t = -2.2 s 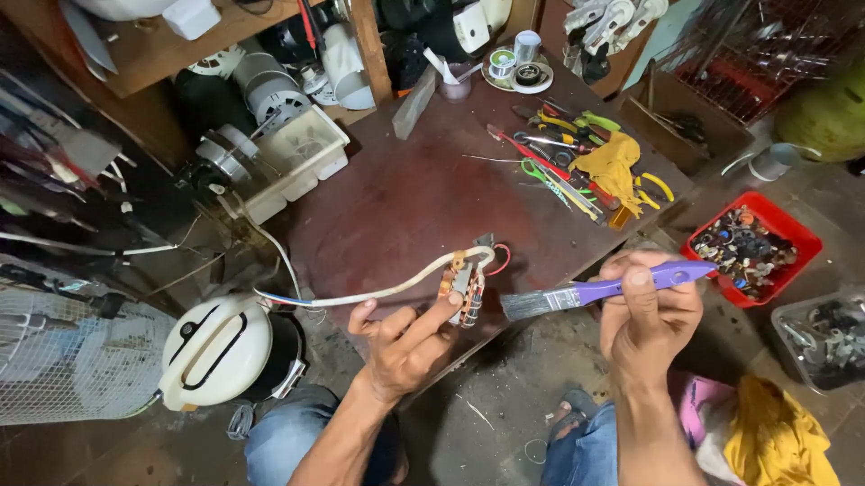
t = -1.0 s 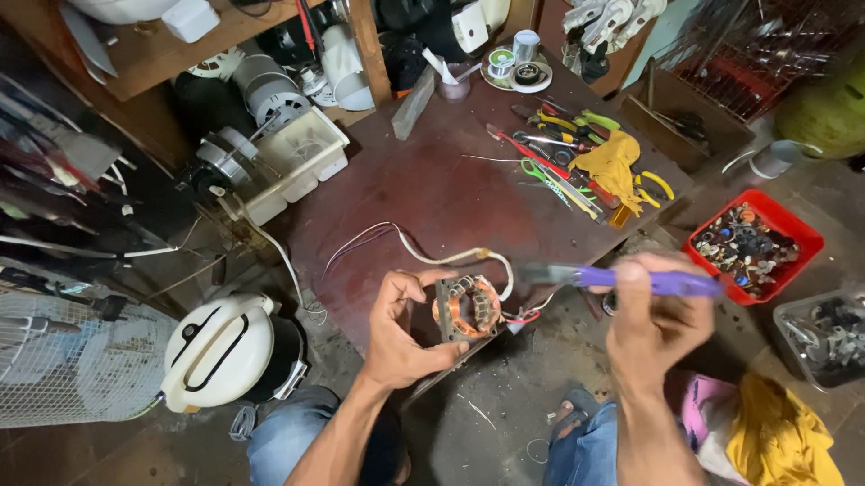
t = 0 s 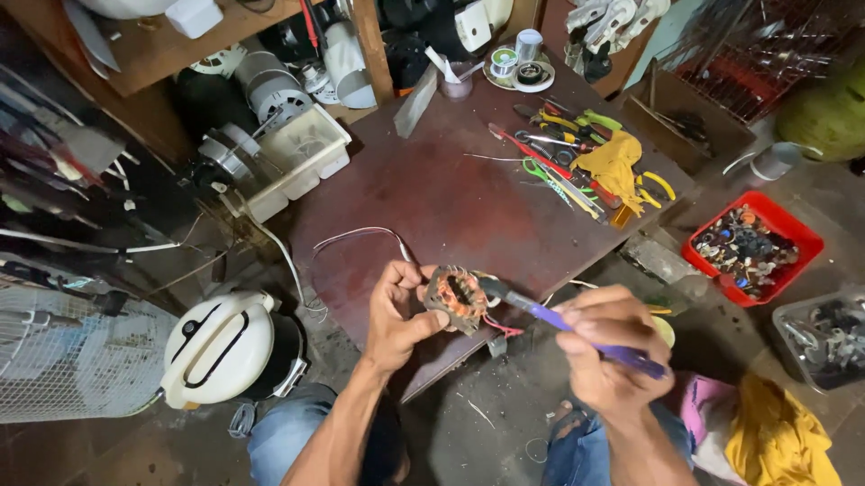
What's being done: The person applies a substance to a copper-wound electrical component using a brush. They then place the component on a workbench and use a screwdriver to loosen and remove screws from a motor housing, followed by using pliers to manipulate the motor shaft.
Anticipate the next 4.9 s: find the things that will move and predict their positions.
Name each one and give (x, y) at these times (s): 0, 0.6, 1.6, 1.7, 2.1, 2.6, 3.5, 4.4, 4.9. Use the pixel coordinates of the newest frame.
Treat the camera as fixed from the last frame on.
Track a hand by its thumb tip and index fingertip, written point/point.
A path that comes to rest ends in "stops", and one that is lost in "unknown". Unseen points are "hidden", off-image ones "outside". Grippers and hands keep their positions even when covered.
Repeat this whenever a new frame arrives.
purple-handled paintbrush: (561, 321) (611, 287) (636, 288) (624, 292) (596, 308) (589, 325) (618, 290) (576, 298) (577, 279)
copper-wound stator with wires: (457, 297) (463, 296) (474, 299) (479, 303) (488, 303) (485, 307) (497, 320) (465, 270) (461, 272)
left hand: (446, 316)/(415, 287) (446, 308)/(432, 279) (477, 328)/(443, 316) (479, 324)/(450, 324) (486, 325)/(459, 320) (492, 336)/(451, 300) (499, 356)/(486, 286) (463, 282)/(439, 260) (453, 276)/(434, 267)
right hand: (563, 335)/(581, 330) (632, 282)/(647, 275) (664, 260)/(677, 259) (650, 261)/(669, 262) (596, 292)/(609, 299) (592, 298)/(603, 295) (624, 279)/(645, 280) (589, 294)/(603, 297) (577, 275)/(588, 275)

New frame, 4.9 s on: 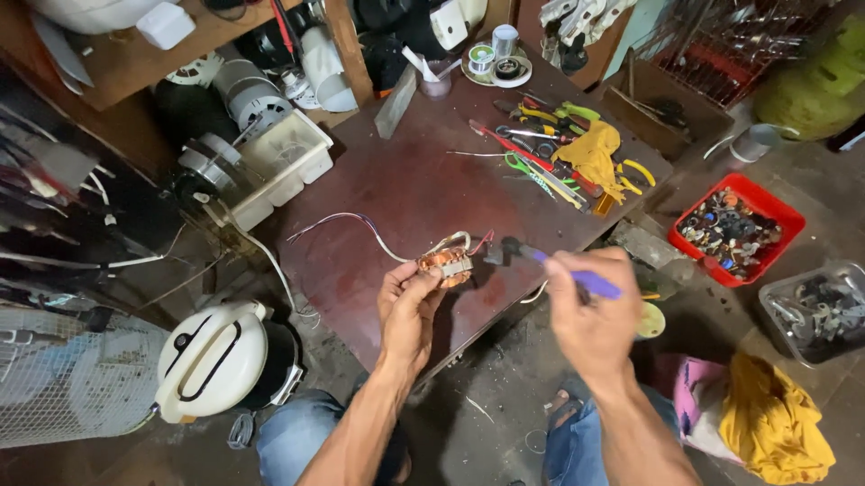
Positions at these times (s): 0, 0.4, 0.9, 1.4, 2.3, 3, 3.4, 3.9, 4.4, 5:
purple-handled paintbrush: (557, 266) (571, 265) (561, 265) (538, 281) (555, 269) (567, 268) (547, 279) (572, 285) (558, 304) (545, 300)
copper-wound stator with wires: (446, 266) (447, 263) (447, 267) (462, 275) (449, 274) (454, 261) (469, 252) (470, 252) (467, 246) (457, 243)
left hand: (438, 270)/(420, 263) (420, 259)/(433, 264) (411, 258)/(440, 266) (432, 265)/(453, 272) (415, 264)/(450, 267) (421, 260)/(461, 267) (448, 263)/(461, 243) (446, 262)/(462, 252) (452, 262)/(463, 259) (429, 251)/(455, 258)
right hand: (557, 262)/(568, 261) (585, 256)/(597, 254) (571, 256)/(585, 256) (538, 285)/(551, 283) (566, 258)/(572, 257) (582, 254)/(593, 259) (556, 263)/(565, 260) (574, 277)/(586, 280) (556, 301)/(571, 298) (541, 297)/(551, 296)

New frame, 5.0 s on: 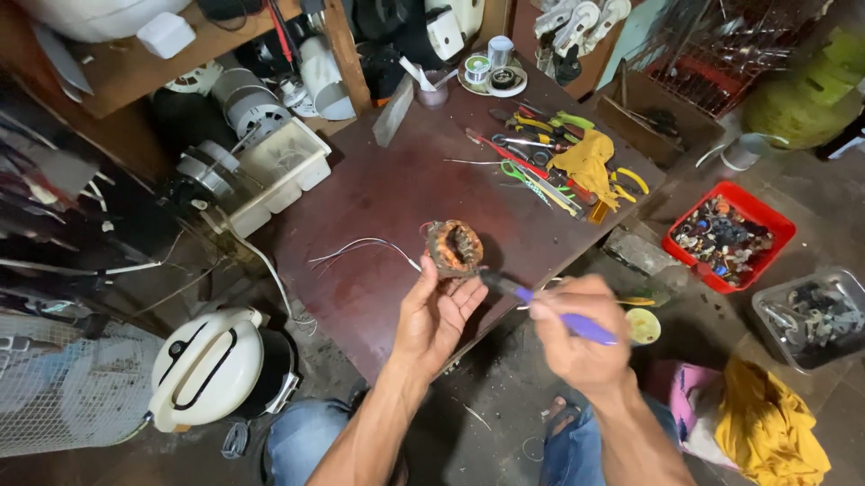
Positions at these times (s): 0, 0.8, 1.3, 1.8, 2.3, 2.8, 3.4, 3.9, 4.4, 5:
purple-handled paintbrush: (541, 305) (572, 282) (577, 281) (566, 295) (576, 287) (589, 250) (589, 246) (576, 257) (588, 261) (569, 275)
copper-wound stator with wires: (454, 248) (460, 263) (458, 269) (472, 277) (478, 280) (492, 264) (477, 267) (475, 295) (481, 309) (471, 326)
left hand: (426, 257)/(453, 264) (423, 269)/(468, 270) (419, 272)/(465, 272) (451, 283)/(465, 282) (461, 289)/(470, 285) (479, 273)/(483, 258) (467, 284)/(467, 264) (469, 324)/(459, 269) (464, 329)/(470, 285) (456, 350)/(471, 286)
right hand: (537, 302)/(547, 300) (589, 252)/(591, 263) (600, 265)/(603, 263) (575, 281)/(588, 283) (594, 283)/(605, 283) (612, 232)/(611, 236) (609, 236)/(613, 239) (608, 228)/(608, 229) (609, 243)/(615, 240) (594, 237)/(595, 242)

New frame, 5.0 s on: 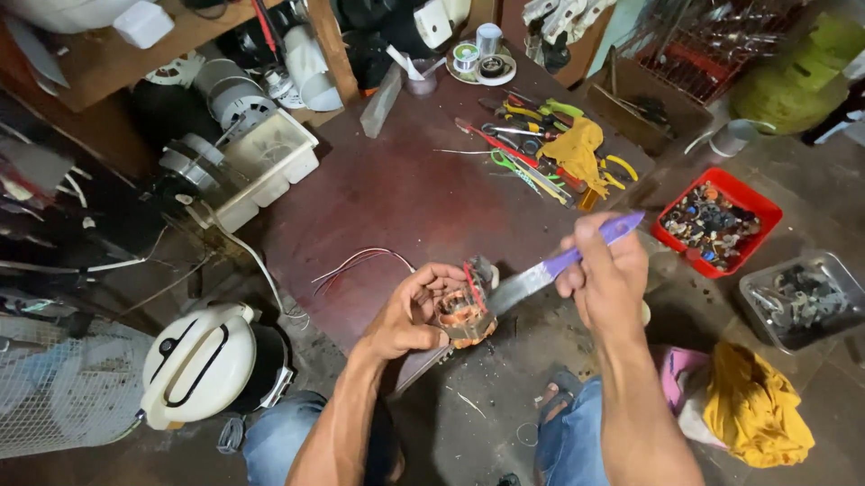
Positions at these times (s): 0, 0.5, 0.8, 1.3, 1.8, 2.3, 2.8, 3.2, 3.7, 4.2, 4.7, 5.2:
purple-handled paintbrush: (560, 263) (583, 252) (586, 259) (540, 265) (514, 265) (506, 291) (492, 287) (500, 279) (522, 241) (545, 247) (524, 276) (516, 271)
copper-wound stator with wires: (464, 316) (463, 330) (468, 340) (465, 322) (442, 293) (440, 294) (430, 289) (438, 289) (436, 291) (445, 281) (462, 285) (465, 281)
left hand: (449, 340)/(462, 277) (438, 364)/(479, 296) (443, 377)/(490, 309) (451, 360)/(477, 278) (436, 330)/(441, 267) (436, 329)/(435, 274) (436, 305)/(442, 260) (465, 277)/(481, 247) (467, 273)/(477, 243) (469, 290)/(466, 232) (480, 305)/(488, 241) (478, 294)/(476, 252)
right hand: (584, 225)/(585, 230) (619, 212)/(614, 217) (614, 227)/(613, 228) (520, 266)/(511, 260) (494, 267)/(494, 255) (495, 278)/(496, 276) (477, 276)/(480, 274) (489, 262)/(489, 259) (529, 232)/(530, 223) (565, 241)/(557, 242) (509, 271)/(505, 276) (510, 278)/(510, 276)

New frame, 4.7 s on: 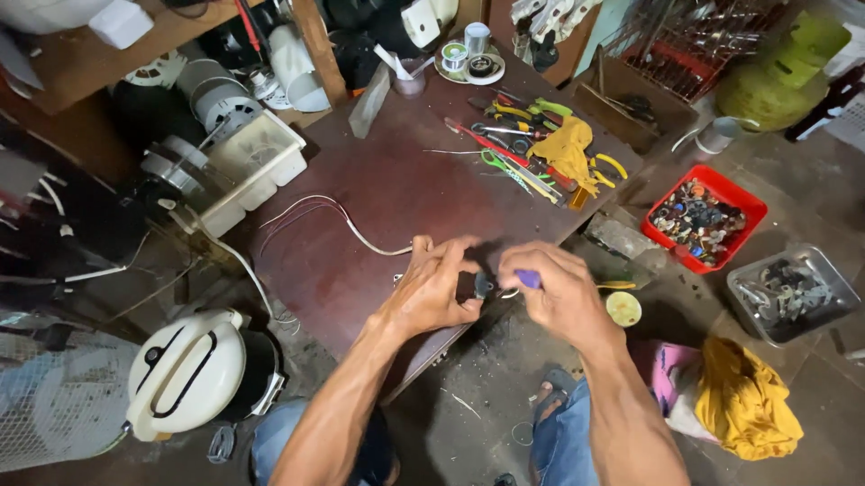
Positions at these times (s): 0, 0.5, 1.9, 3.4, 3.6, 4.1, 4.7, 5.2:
purple-handled paintbrush: (519, 277) (511, 272) (521, 262) (493, 277) (526, 266) (495, 292) (499, 283) (529, 245)
copper-wound stator with wires: (457, 286) (459, 282) (441, 286) (430, 295) stops
left hand: (475, 306)/(482, 242) (472, 295)/(470, 252) (469, 287)/(459, 253) (446, 269)/(445, 252) (443, 265)/(443, 251) (450, 250)/(450, 235) (442, 270)/(443, 247) (437, 255)/(432, 240)
right hand: (504, 272)/(500, 277) (506, 280)/(505, 277) (536, 250)/(533, 251) (491, 278)/(491, 280) (526, 262)/(523, 263) (471, 288)/(469, 287) (481, 287)/(486, 286) (545, 230)/(539, 233)

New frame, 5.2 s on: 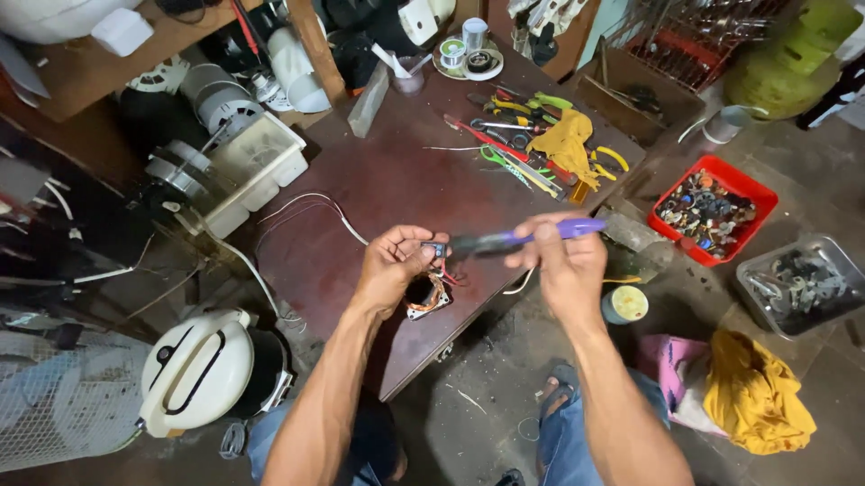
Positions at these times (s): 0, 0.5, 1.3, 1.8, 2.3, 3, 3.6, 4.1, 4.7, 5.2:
purple-handled paintbrush: (524, 238) (518, 238) (549, 229) (560, 220) (569, 220) (563, 219) (562, 223) (559, 222) (547, 223) (547, 225)
copper-wound stator with wires: (427, 293) (426, 292) (420, 282) (359, 107) (314, 57) (327, 106) (327, 116) (318, 117) (313, 123) (313, 123)
silver motor rotor with shaft: (180, 169) (180, 169) (180, 169) (180, 169) (180, 169) (180, 169) (180, 169) (180, 169) (183, 158) (193, 154)
left hand: (435, 249)/(430, 235) (433, 243)/(432, 222) (429, 311)/(394, 254) (374, 121)/(313, 84) (318, 68)/(303, 31) (307, 120)/(326, 52) (323, 138)/(319, 106) (315, 143)/(309, 88) (208, 188)/(144, 136) (225, 184)/(165, 134)
right hand: (540, 222)/(534, 225) (530, 229)/(529, 228) (556, 212)/(556, 213) (569, 205)/(566, 206) (576, 206)/(576, 206) (570, 207)/(563, 213) (565, 214)/(568, 224) (566, 211)/(563, 213) (550, 207)/(546, 213) (549, 211)/(549, 213)

